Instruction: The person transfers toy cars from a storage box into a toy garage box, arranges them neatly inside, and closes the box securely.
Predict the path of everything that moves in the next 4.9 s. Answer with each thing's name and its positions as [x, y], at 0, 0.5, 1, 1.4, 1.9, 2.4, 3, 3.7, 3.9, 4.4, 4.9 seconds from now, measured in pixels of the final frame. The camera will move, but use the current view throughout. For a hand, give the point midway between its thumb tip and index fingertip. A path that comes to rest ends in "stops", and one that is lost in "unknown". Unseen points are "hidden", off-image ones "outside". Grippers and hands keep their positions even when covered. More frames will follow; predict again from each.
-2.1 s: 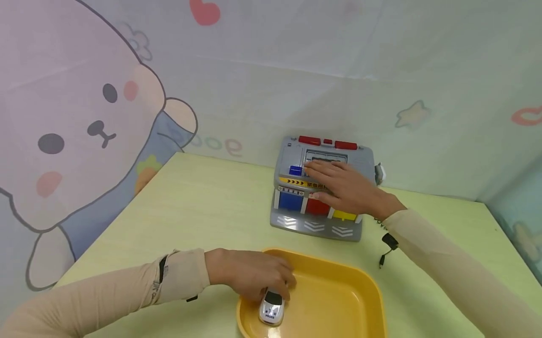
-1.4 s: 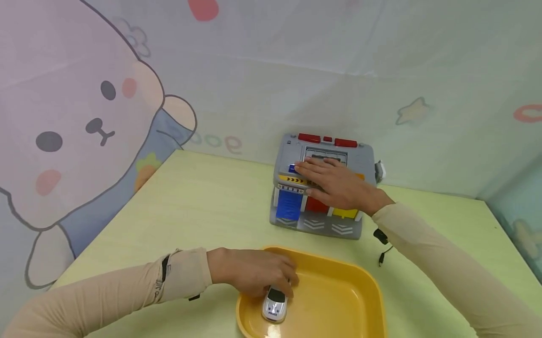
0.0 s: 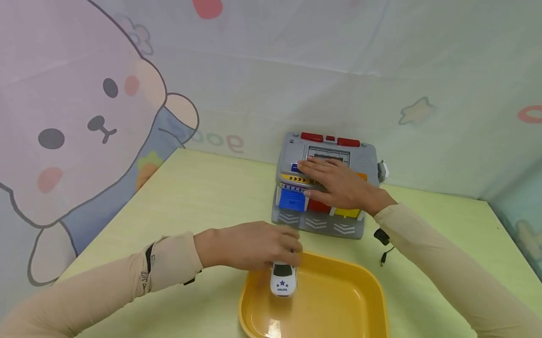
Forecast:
white toy police car: [283, 276] [263, 228] [262, 224] [273, 236] [285, 236] [289, 237] [287, 232] [289, 225] [290, 221] hidden hidden
left hand: [284, 260] [264, 215] [263, 212] [276, 224] [287, 225] [289, 230] [289, 235] [289, 225] [289, 220] [291, 216] [287, 216]

